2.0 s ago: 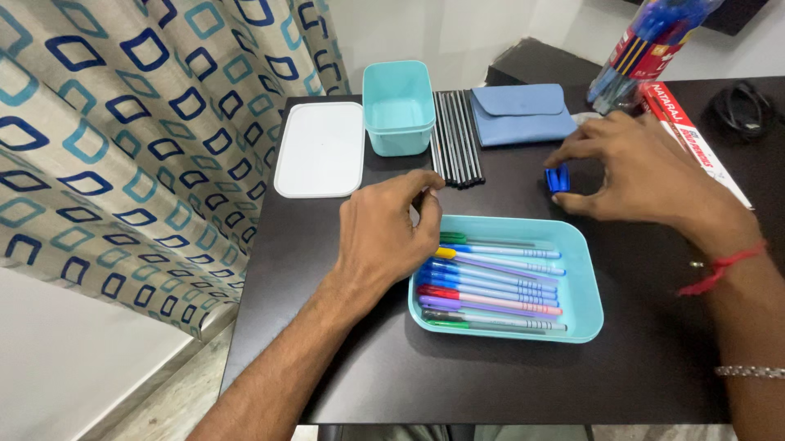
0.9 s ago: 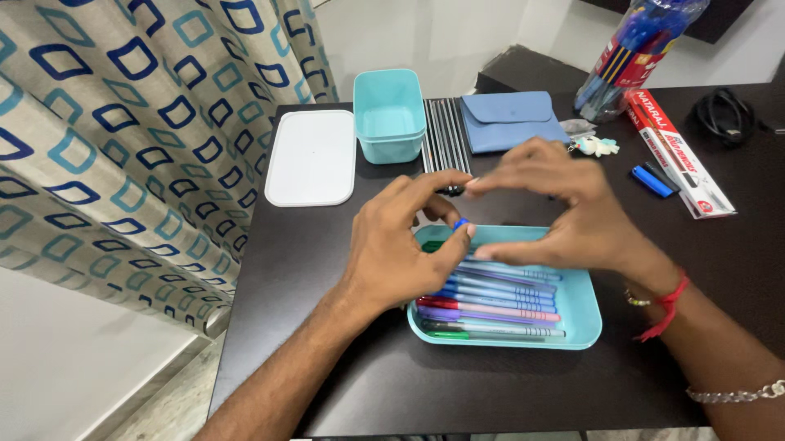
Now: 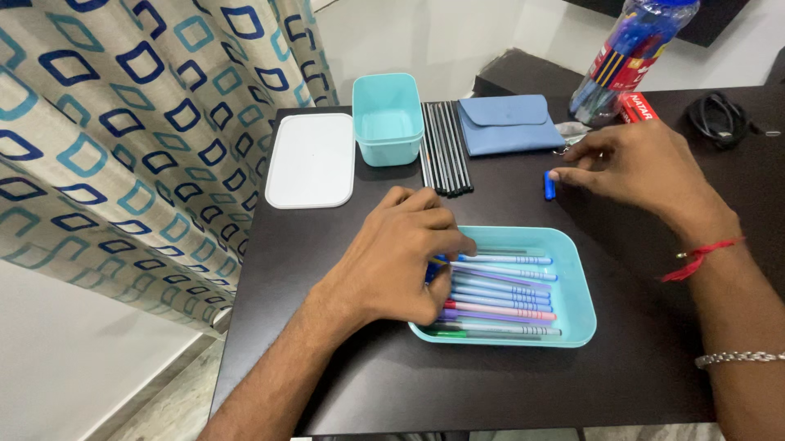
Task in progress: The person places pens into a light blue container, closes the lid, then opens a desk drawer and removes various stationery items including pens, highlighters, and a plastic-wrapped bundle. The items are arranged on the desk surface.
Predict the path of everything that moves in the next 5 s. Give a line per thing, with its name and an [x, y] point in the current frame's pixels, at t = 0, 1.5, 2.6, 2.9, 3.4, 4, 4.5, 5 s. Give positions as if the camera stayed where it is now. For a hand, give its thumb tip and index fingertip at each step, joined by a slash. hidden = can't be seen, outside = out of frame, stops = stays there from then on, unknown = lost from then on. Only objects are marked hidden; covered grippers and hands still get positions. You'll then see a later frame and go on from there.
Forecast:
blue pen cap: [549, 185] [481, 242] [468, 272] [468, 272] [468, 272] [468, 272] [468, 272] hidden
blue pen cap: hidden hidden [542, 193] [498, 225] [482, 244] [479, 260] stops
black pen cap: [661, 177] [661, 177] [661, 177] [661, 177] [649, 173] [643, 172] [615, 183] [486, 215]
left hand: [432, 280]/[463, 255] [464, 255]/[470, 238] [473, 244]/[478, 211] [486, 250]/[484, 201] [466, 253]/[465, 233] [450, 260]/[459, 243] [454, 241]/[461, 228] [479, 245]/[474, 193]
right hand: [559, 181]/[575, 158] [579, 157]/[592, 136] [549, 198]/[534, 183] [513, 235]/[495, 216] [552, 165]/[556, 140] [645, 182]/[669, 163] [627, 189]/[638, 178] [510, 224]/[490, 207]

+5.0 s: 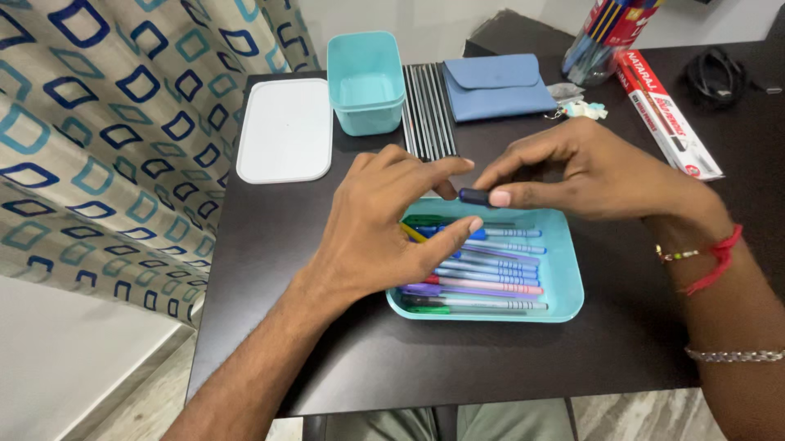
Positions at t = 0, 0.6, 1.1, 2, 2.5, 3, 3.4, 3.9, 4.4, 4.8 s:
black pen cap: [476, 196] [461, 223] [438, 239] [430, 262] stops
white container lid: [285, 130] [285, 130] [285, 130] [285, 130] [285, 130] [262, 134] [179, 101] [424, 154] [517, 101] [513, 141]
wide light blue container: [486, 261] [486, 261] [486, 261] [486, 261] [486, 261] [486, 261] [486, 261] [486, 261] [486, 261] [476, 247]
left hand: [469, 228]/[463, 172] [445, 235]/[443, 215] [439, 234]/[444, 217] [401, 166]/[399, 157] [318, 140]/[234, 106] [272, 149]/[213, 129] [203, 116]/[138, 99] [377, 170]/[364, 168] [399, 173]/[387, 155] [395, 183]/[393, 179]
right hand: [502, 205]/[481, 188] [498, 144]/[502, 135] [508, 142]/[512, 132] [675, 84]/[707, 67] [548, 106]/[563, 95] [526, 132]/[534, 114] [505, 141]/[512, 123] [606, 56]/[520, 79] [603, 84]/[578, 45] [594, 100]/[561, 72]

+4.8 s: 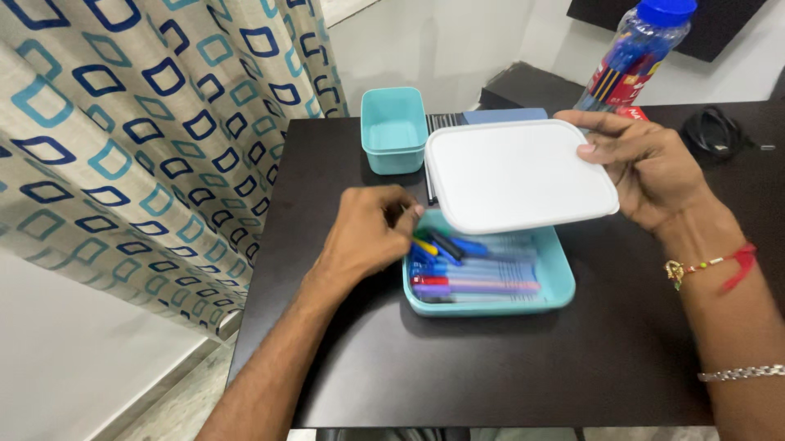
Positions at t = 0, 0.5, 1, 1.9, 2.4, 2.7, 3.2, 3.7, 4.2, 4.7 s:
white container lid: [520, 175] [493, 207] [486, 241] [483, 242] [481, 241] [482, 242] [480, 245] [480, 243] [484, 247] [475, 275]
wide light blue container: [488, 263] [483, 256] [483, 256] [482, 256] [480, 255] [482, 257] [480, 258] [480, 257] [484, 259] [473, 284]
left hand: [417, 209]/[415, 207] [403, 182]/[402, 182] [406, 202]/[406, 201] [407, 196]/[404, 205] [410, 203]/[401, 213] [411, 228]/[395, 210] [409, 233]/[392, 206] [406, 271]/[408, 201] [413, 296]/[422, 211] [382, 286]/[409, 200]
right hand: [589, 145]/[561, 123] [555, 179]/[534, 154] [544, 202]/[541, 191] [532, 194]/[540, 199] [531, 200]/[544, 204] [536, 210]/[539, 209] [536, 210]/[542, 198] [544, 239]/[553, 201] [537, 303]/[503, 203] [545, 289]/[542, 256]

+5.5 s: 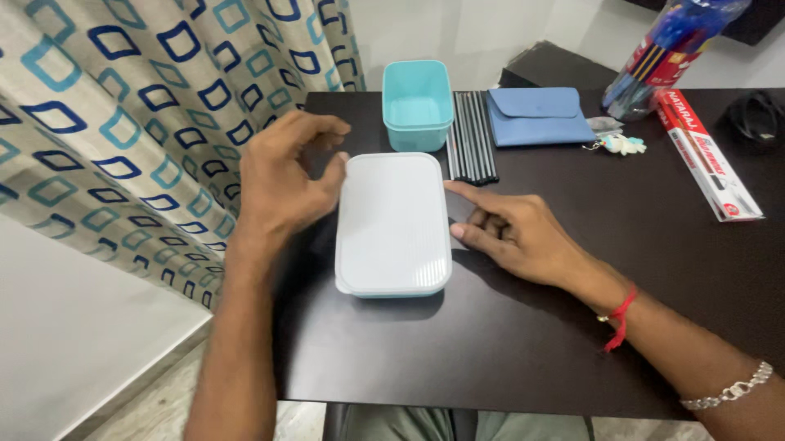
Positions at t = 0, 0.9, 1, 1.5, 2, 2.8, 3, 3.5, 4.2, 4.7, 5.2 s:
white container lid: [392, 223] [326, 177] [324, 162] [346, 126] [344, 115] stops
wide light blue container: [392, 235] [329, 192] [327, 177] [349, 142] [347, 132] stops
left hand: [340, 157]/[339, 131] [323, 249]/[330, 194] [323, 230]/[329, 176] [343, 188]/[350, 139] [356, 180]/[348, 119] [508, 191]/[525, 164] [505, 191]/[524, 166] [486, 190]/[503, 159] [584, 292]/[573, 245] [590, 267]/[581, 233] [596, 274]/[589, 240]
right hand: [455, 232]/[447, 183] [518, 196]/[522, 138] [520, 197]/[523, 137] [516, 200]/[519, 141] [515, 200]/[525, 131] [522, 208]/[548, 115] [521, 210]/[546, 119] [536, 212]/[538, 181] [773, 376]/outside outside outside/[730, 440]

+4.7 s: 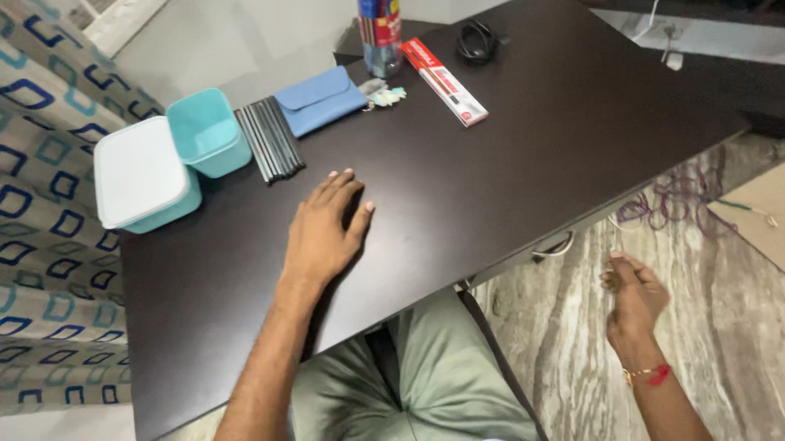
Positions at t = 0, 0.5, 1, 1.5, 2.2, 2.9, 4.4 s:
dark desk drawer: [552, 243] [552, 243] [552, 243] [556, 242] [560, 238] [557, 242] [570, 250]
left hand: [368, 207]/[357, 186] [379, 209]/[369, 188] [378, 209]/[366, 188] [378, 208]/[366, 188] [375, 211]/[365, 192] [374, 212]/[363, 193] [403, 200]/[375, 171]
right hand: [616, 260]/[617, 258] [598, 274]/[573, 273] [577, 238]/[568, 247] [586, 222]/[562, 249] [583, 216]/[557, 241] [574, 224]/[548, 236] [597, 246]/[577, 264]

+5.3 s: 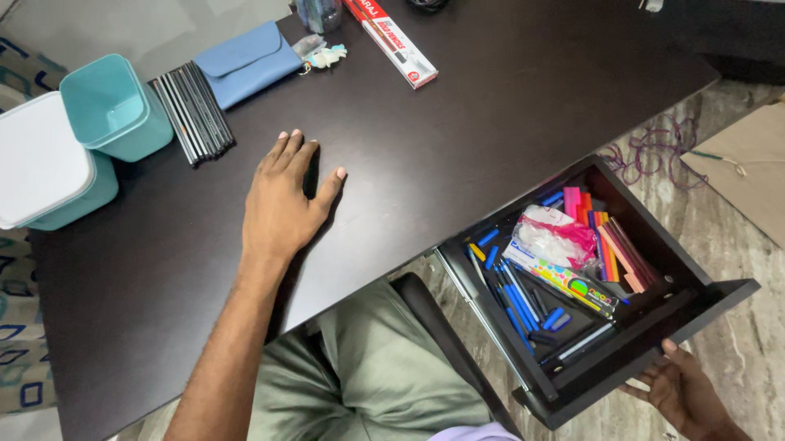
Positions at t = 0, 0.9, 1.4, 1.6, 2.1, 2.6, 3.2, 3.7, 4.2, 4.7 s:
pink and white plastic-wrapped bundle: [554, 238] [554, 238] [554, 238] [554, 238] [547, 235] [548, 235] [589, 220] [471, 251] [360, 167] [335, 121]
colorful DOMS pencil box: [561, 278] [561, 278] [558, 277] [557, 276] [551, 277] [551, 277] [551, 277] [551, 277] [551, 277] [543, 273]
left hand: [340, 172]/[311, 143] [340, 178]/[316, 151] [340, 179]/[317, 152] [334, 186]/[317, 159] [338, 209]/[323, 184] [337, 209]/[321, 186] [337, 213]/[322, 188] [479, 338]/[448, 220] [376, 207]/[325, 153] [346, 161]/[289, 101]
right hand: [667, 340]/[636, 336] [577, 305]/[604, 266] [572, 306]/[584, 289] [569, 301]/[585, 271] [536, 265]/[556, 212] [547, 261]/[553, 226] [584, 252]/[624, 219] [494, 284]/[488, 259] [520, 251]/[553, 207] [560, 282]/[573, 245]

